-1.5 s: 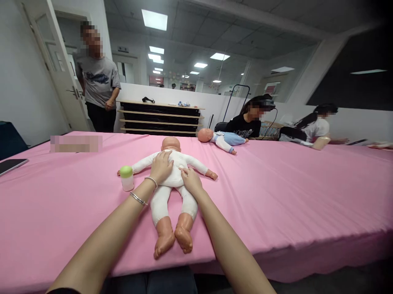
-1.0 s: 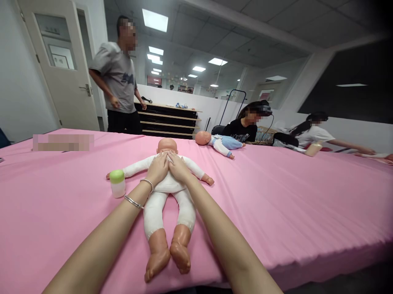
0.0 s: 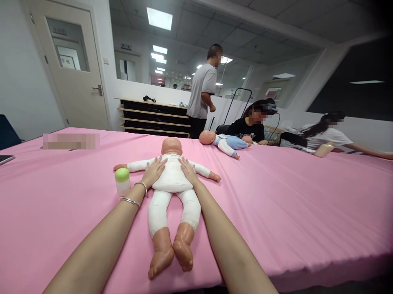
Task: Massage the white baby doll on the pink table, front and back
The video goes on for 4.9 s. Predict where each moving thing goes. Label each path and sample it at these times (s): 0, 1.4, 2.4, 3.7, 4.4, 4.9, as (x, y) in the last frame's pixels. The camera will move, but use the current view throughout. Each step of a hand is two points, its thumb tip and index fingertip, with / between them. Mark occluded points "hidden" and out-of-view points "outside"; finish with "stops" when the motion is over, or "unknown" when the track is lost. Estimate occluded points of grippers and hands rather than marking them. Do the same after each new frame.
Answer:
left hand: (164, 165)/(166, 158) (152, 165)/(152, 158) (147, 166)/(147, 160) (161, 214)/(167, 219) (163, 202)/(171, 198) (162, 162)/(172, 160)
right hand: (181, 164)/(178, 158) (190, 166)/(190, 161) (193, 167)/(193, 161) (191, 211)/(183, 213) (186, 204)/(176, 201) (180, 173)/(173, 163)

